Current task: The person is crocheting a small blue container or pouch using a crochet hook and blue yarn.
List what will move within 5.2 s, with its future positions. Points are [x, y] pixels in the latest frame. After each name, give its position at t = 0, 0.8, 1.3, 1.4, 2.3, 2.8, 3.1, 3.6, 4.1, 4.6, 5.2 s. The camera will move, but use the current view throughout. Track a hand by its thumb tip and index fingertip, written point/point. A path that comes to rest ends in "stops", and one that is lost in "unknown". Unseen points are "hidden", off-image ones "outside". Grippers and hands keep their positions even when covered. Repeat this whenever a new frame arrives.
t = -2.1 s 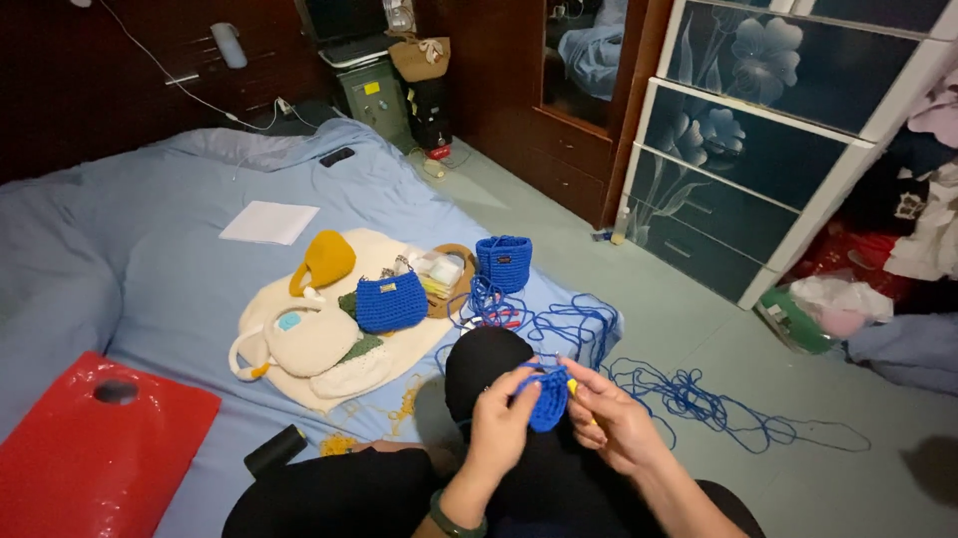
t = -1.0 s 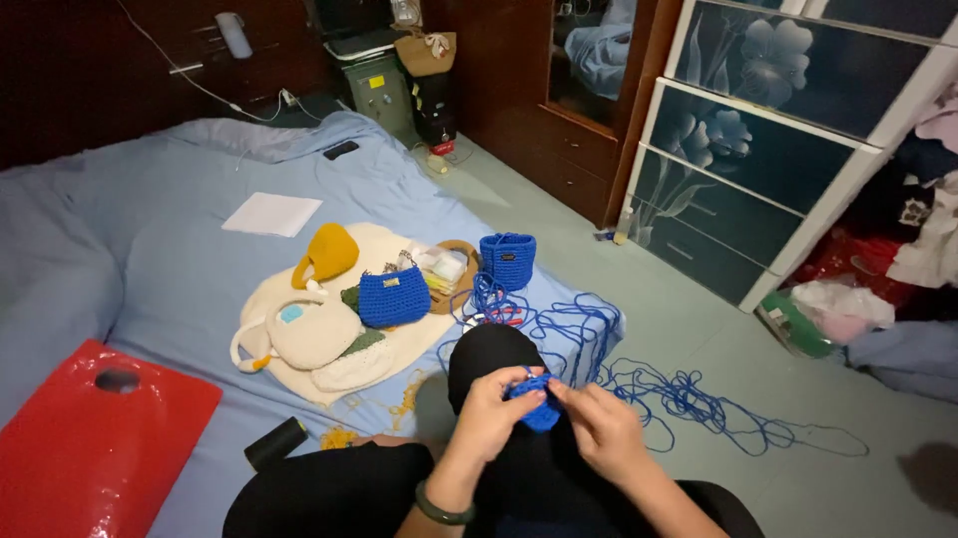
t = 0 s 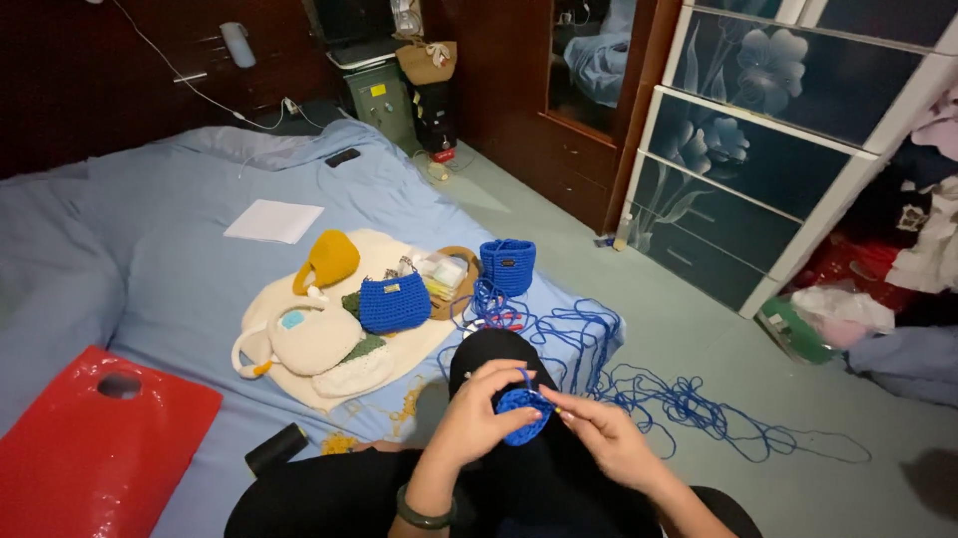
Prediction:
small blue crochet piece with trailing yarn: [522, 417] [523, 421] [521, 425] [521, 424] [523, 432] [530, 422] [532, 424] [527, 431] [521, 435] [552, 412] [539, 421]
yellow-handled crochet hook: [560, 409] [574, 408] [571, 418] [571, 417] [571, 431] [563, 419] [567, 414] [575, 416] [585, 437] [588, 403] [564, 401]
left hand: [536, 412]/[535, 378] [531, 410]/[539, 402] [526, 413]/[535, 414] [526, 414]/[535, 414] [525, 422]/[537, 419] [533, 409]/[540, 399] [547, 419]/[547, 398] [543, 428]/[550, 398] [537, 432]/[540, 419] [528, 402]/[536, 394] [548, 400]/[538, 355]
right hand: [565, 415]/[542, 390] [579, 418]/[573, 409] [579, 426]/[576, 428] [580, 426]/[574, 429] [575, 430]/[566, 434] [569, 425]/[545, 397] [574, 415]/[557, 404] [583, 426]/[569, 413] [593, 435]/[575, 432] [588, 412]/[568, 380] [565, 408]/[553, 388]

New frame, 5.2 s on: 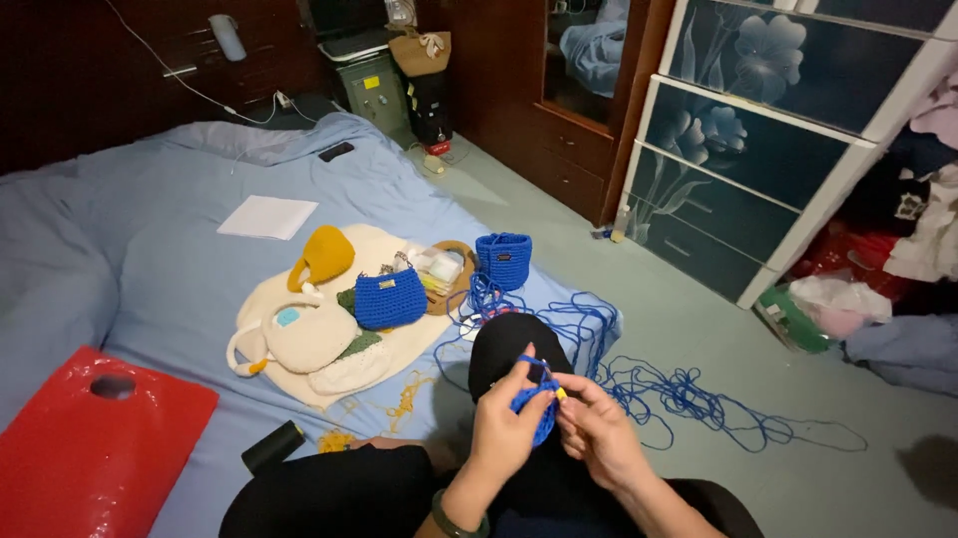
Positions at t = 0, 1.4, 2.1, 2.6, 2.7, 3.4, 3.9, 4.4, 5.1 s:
small blue crochet piece with trailing yarn: [536, 414] [550, 396] [540, 397] [523, 406] [525, 404] [523, 360] [522, 360] [527, 356] [449, 379]
yellow-handled crochet hook: [561, 393] [584, 387] [574, 388] [553, 406] [552, 401] [554, 354] [535, 338] [551, 334] [431, 355]
left hand: [545, 393]/[534, 348] [557, 423]/[553, 363] [538, 384]/[528, 398] [494, 363]/[499, 391] [494, 364]/[496, 394] [506, 329]/[490, 320] [527, 340]/[500, 297] [515, 334]/[505, 290] [460, 385]/[432, 287]
right hand: [563, 400]/[550, 381] [563, 392]/[571, 397] [550, 398]/[562, 395] [523, 421]/[530, 407] [523, 418]/[532, 406] [529, 358]/[542, 363] [533, 344]/[532, 355] [534, 336]/[541, 344] [442, 370]/[447, 355]

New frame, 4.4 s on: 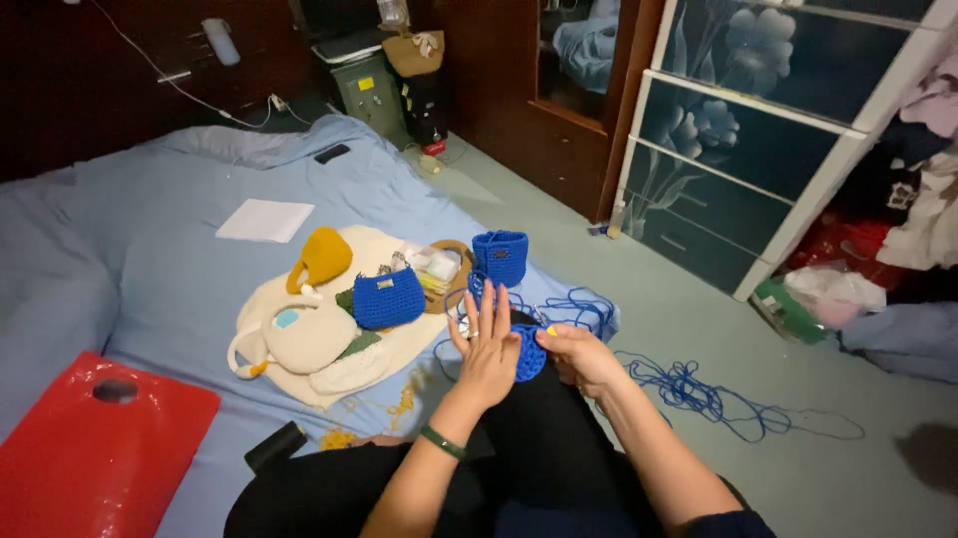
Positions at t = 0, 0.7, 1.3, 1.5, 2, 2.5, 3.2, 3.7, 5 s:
small blue crochet piece with trailing yarn: [527, 353] [450, 375] [444, 314] [448, 312] [447, 321] [449, 311] [440, 307] [444, 306] [365, 299]
yellow-handled crochet hook: [551, 330] [432, 352] [401, 290] [404, 294] [406, 292] [406, 291] [396, 298] [396, 304] [334, 335]
left hand: [515, 331]/[505, 288] [461, 381]/[433, 284] [420, 307]/[420, 304] [424, 308]/[421, 310] [422, 300]/[420, 324] [426, 294]/[421, 307] [414, 300]/[419, 305] [420, 301]/[423, 297] [329, 314]/[353, 298]
right hand: [533, 332]/[541, 341] [444, 367]/[447, 352] [459, 285]/[444, 284] [440, 318]/[442, 299] [430, 325]/[440, 311] [442, 287]/[444, 293] [443, 280]/[443, 291] [448, 270]/[446, 275] [503, 242]/[497, 238]

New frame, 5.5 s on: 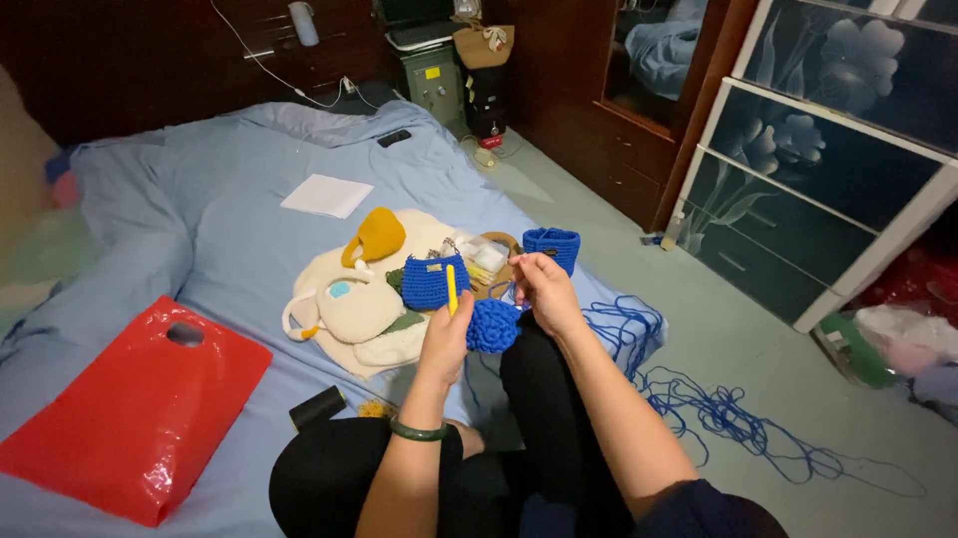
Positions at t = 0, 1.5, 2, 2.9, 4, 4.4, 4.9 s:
small blue crochet piece with trailing yarn: [493, 324] [485, 321] [472, 326] [456, 337] [634, 299] [502, 323] [549, 318]
yellow-handled crochet hook: [451, 290] [509, 277] [522, 275] [545, 293] [676, 290] [544, 293] [589, 320]
left hand: [463, 292]/[467, 317] [490, 321]/[473, 298] [480, 310]/[475, 305] [461, 316]/[454, 306] [240, 334]/[245, 328] [491, 335]/[491, 316] [464, 347]/[476, 352]
right hand: [523, 255]/[513, 258] [518, 262]/[519, 261] [550, 249]/[544, 254] [555, 250]/[540, 267] [651, 285]/[642, 284] [511, 304]/[506, 297] [554, 325]/[553, 313]

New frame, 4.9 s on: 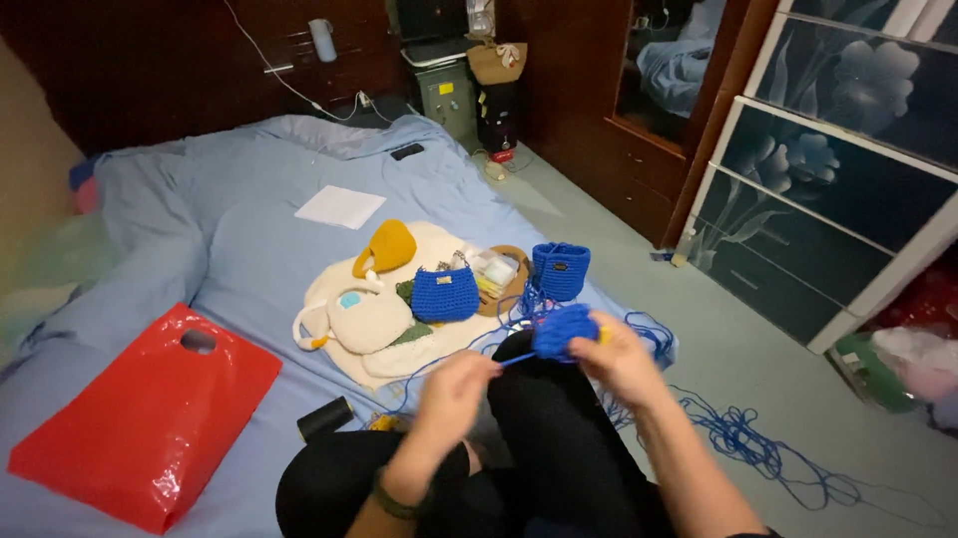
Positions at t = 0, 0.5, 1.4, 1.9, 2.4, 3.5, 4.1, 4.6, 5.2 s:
small blue crochet piece with trailing yarn: [564, 333] [711, 300] [660, 301] [528, 345] [548, 330] [514, 340] [643, 310] [507, 330] [574, 347]
yellow-handled crochet hook: [605, 336] [745, 312] [697, 313] [572, 347] [589, 338] [549, 346] [669, 314] [546, 338] [605, 348]
left hand: [478, 361]/[490, 366] [241, 333]/[224, 332] [178, 350]/[186, 345] [522, 373]/[519, 354] [485, 359]/[486, 341] [494, 348]/[499, 358] [223, 329]/[205, 318] [490, 342]/[496, 347] [218, 317]/[233, 325]
right hand: [570, 341]/[568, 329] [704, 298]/[720, 288] [657, 300]/[671, 280] [532, 344]/[531, 311] [550, 329]/[554, 328] [508, 349]/[511, 340] [626, 314]/[634, 307] [507, 338]/[521, 339] [569, 354]/[581, 359]

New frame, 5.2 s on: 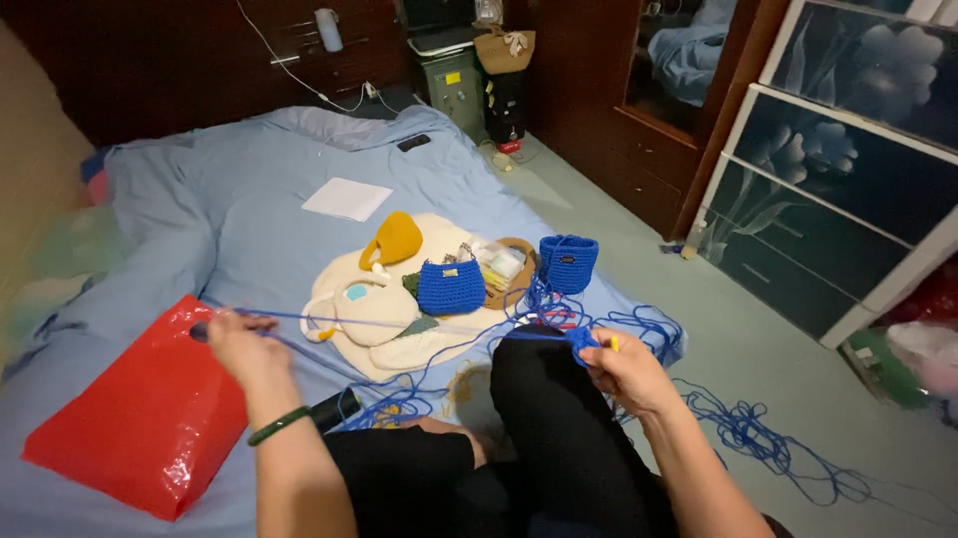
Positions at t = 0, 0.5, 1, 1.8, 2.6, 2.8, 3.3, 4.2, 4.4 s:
small blue crochet piece with trailing yarn: [582, 345] [537, 377] [528, 379] [531, 413] [529, 401] [532, 388] [525, 393] [570, 348] [573, 356]
yellow-handled crochet hook: [614, 347] [575, 380] [565, 379] [561, 402] [568, 399] [576, 390] [584, 388] [650, 389] [645, 386]
left hand: [228, 313]/[242, 320] [371, 310]/[371, 302] [469, 347]/[482, 352] [343, 296]/[360, 307] [517, 383]/[533, 361] [515, 389]/[511, 386] [529, 400]/[536, 374] [582, 361]/[584, 326] [580, 369]/[582, 327]
right hand: [577, 352]/[589, 357] [531, 387]/[553, 392] [528, 382]/[543, 391] [526, 420]/[537, 424] [527, 400]/[544, 414] [538, 385]/[553, 410] [552, 374]/[548, 401] [613, 369]/[612, 347] [604, 369]/[598, 347]

